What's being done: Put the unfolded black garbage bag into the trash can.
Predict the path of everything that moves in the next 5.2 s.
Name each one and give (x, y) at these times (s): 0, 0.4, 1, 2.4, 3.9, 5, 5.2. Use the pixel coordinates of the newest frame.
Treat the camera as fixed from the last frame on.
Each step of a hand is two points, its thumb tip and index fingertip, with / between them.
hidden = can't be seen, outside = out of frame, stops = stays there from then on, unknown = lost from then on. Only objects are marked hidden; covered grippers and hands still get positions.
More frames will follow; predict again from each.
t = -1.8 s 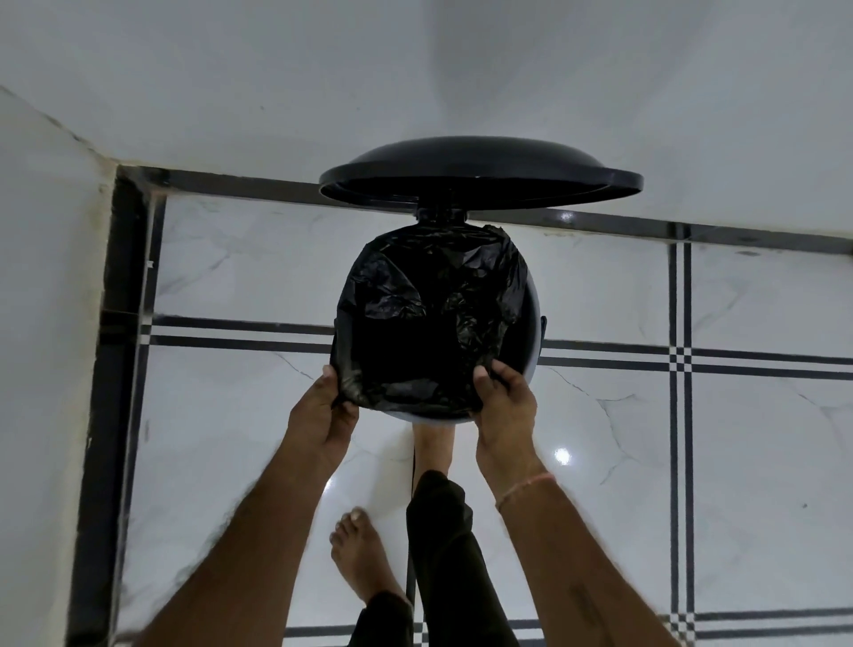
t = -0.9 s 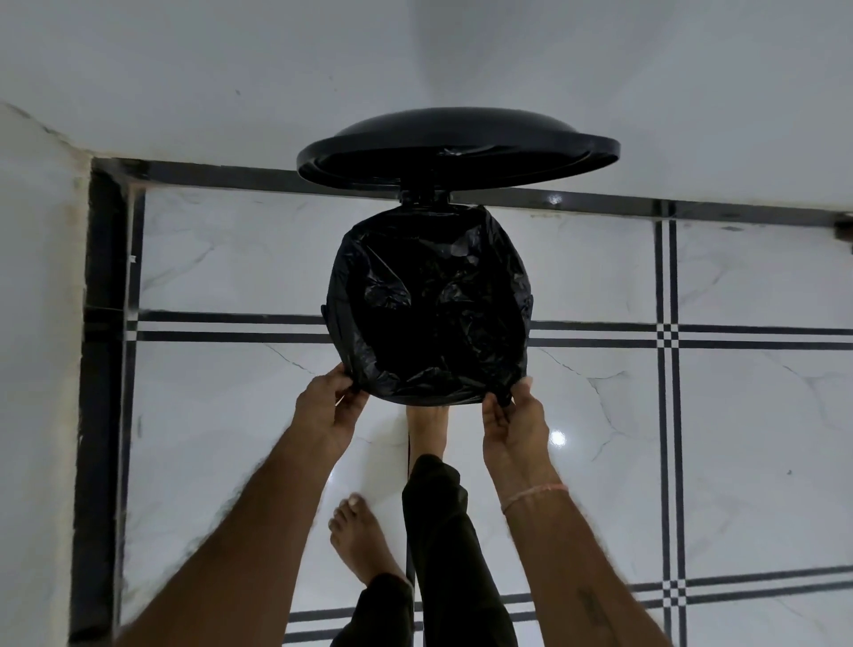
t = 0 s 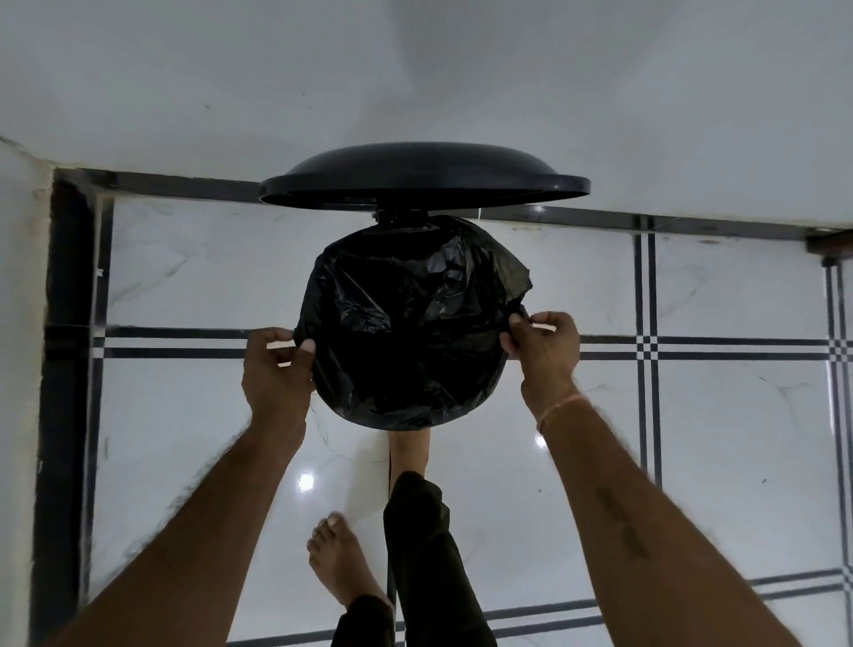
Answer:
left hand: (307, 342)/(291, 338) (302, 301)/(308, 314) (323, 250)/(326, 269) (308, 260)/(327, 274) (295, 304)/(311, 319) (296, 306)/(306, 326) (295, 305)/(307, 326)
right hand: (515, 320)/(530, 323) (498, 262)/(487, 270) (466, 232)/(457, 252) (492, 258)/(483, 279) (507, 299)/(498, 306) (384, 284)/(387, 282) (359, 314)/(339, 314)

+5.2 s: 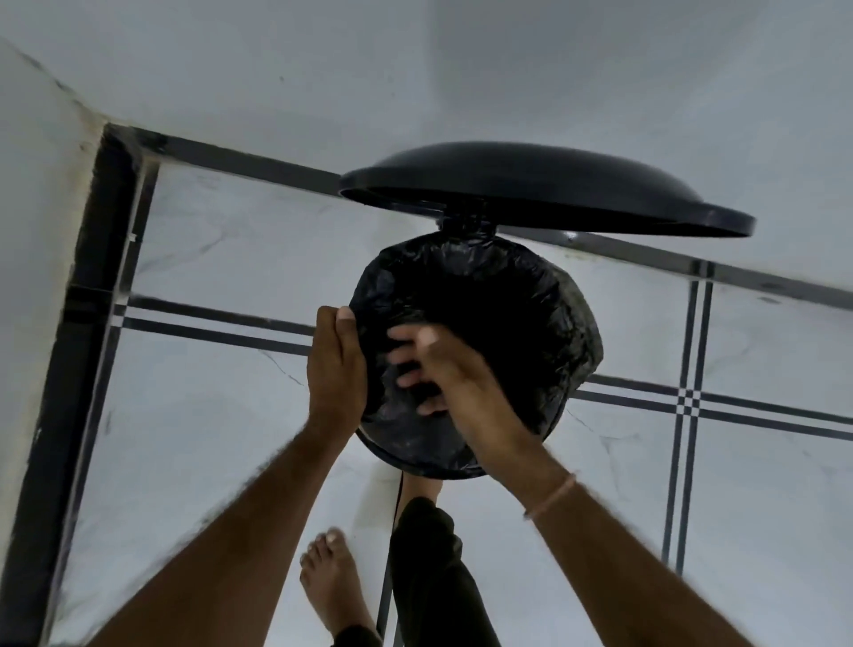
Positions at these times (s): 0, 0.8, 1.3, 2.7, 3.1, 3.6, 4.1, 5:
black garbage bag: (473, 344) (456, 361) (455, 357) (465, 355) (454, 360) (464, 362) (463, 359) (458, 358)
left hand: (343, 310)/(351, 334) (345, 308)/(353, 337) (343, 310)/(350, 337) (337, 301)/(347, 335) (402, 231)/(406, 244) (386, 243)/(391, 282) (362, 285)/(366, 301) (350, 343)/(353, 355)
right hand: (421, 335)/(394, 329) (414, 296)/(404, 284) (463, 303)/(470, 285) (490, 306)/(517, 270) (516, 255)/(506, 247) (527, 262)/(529, 284) (569, 315)/(563, 331) (566, 371)/(567, 378)

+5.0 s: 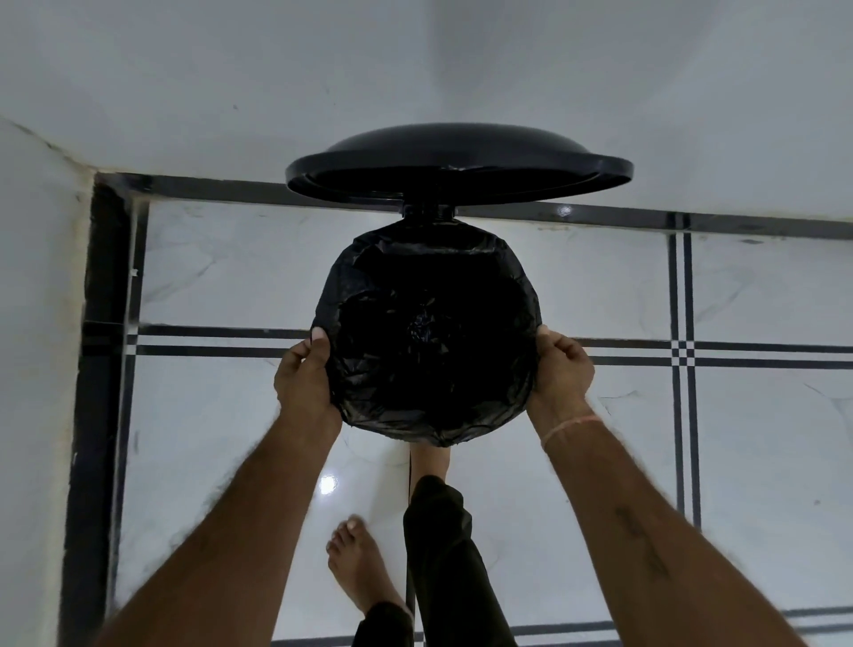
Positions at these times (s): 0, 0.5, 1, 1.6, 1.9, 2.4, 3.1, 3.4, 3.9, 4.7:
left hand: (327, 331)/(333, 342) (331, 345)/(333, 345) (342, 379)/(344, 365) (338, 382)/(342, 384) (349, 395)/(347, 376) (333, 355)/(346, 356) (331, 347)/(334, 353) (321, 352)/(333, 349) (325, 347)/(319, 344) (328, 349)/(327, 354)
right hand: (534, 331)/(535, 337) (532, 344)/(516, 347) (527, 365)/(514, 381) (528, 379)/(527, 383) (522, 384)/(518, 375) (522, 358)/(519, 351) (529, 355)/(525, 350) (534, 348)/(536, 341) (535, 335)/(539, 337) (526, 349)/(522, 344)

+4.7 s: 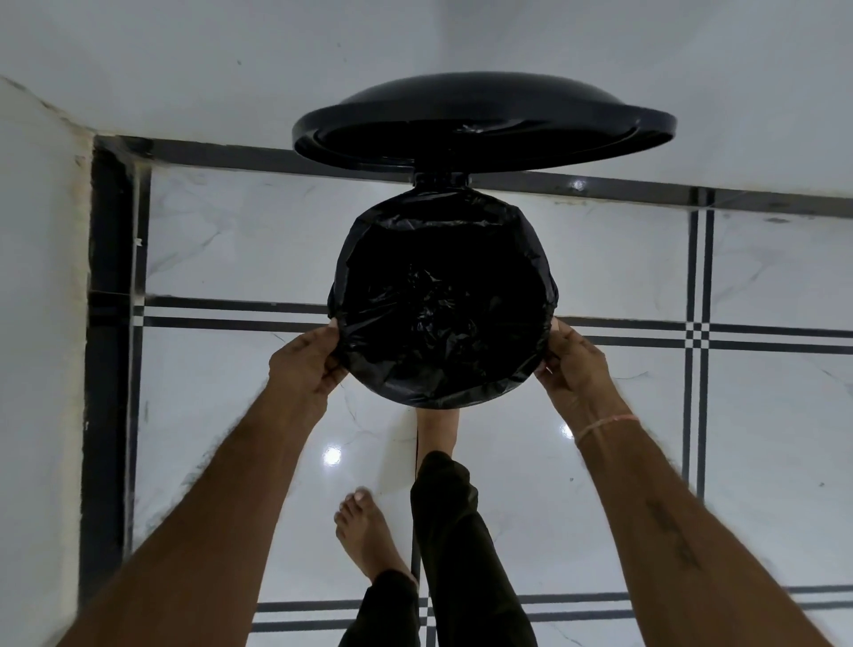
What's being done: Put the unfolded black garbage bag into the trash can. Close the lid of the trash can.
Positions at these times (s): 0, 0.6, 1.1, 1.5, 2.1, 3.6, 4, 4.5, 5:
left hand: (338, 325)/(338, 330) (337, 310)/(342, 317) (336, 336)/(342, 324) (336, 327)/(352, 327) (348, 369)/(384, 371) (349, 325)/(359, 328) (341, 303)/(350, 318) (338, 317)/(334, 316) (337, 292)/(357, 290)
right hand: (541, 329)/(537, 323) (549, 301)/(539, 315) (552, 314)/(547, 325) (552, 309)/(529, 323) (531, 370)/(514, 371) (549, 307)/(537, 317) (548, 305)/(538, 320) (553, 302)/(556, 307) (548, 258)/(522, 277)

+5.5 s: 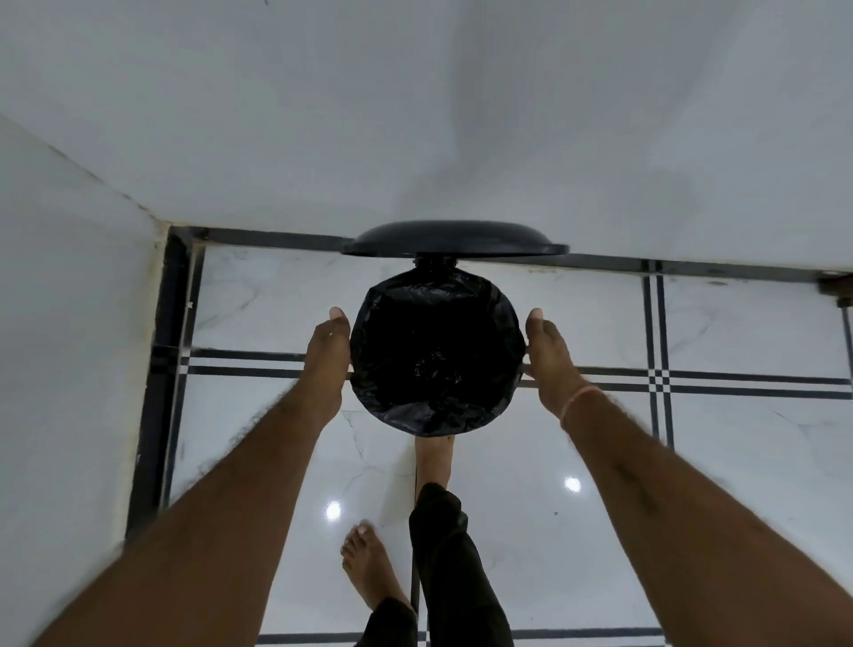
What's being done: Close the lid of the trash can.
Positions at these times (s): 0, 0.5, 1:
round black trash can lid: (454, 240) (447, 280) (434, 345)
left hand: (334, 311)/(360, 330) (388, 266)/(365, 270) (413, 396)/(360, 360)
right hand: (534, 306)/(522, 322) (530, 268)/(524, 281) (466, 387)/(512, 357)

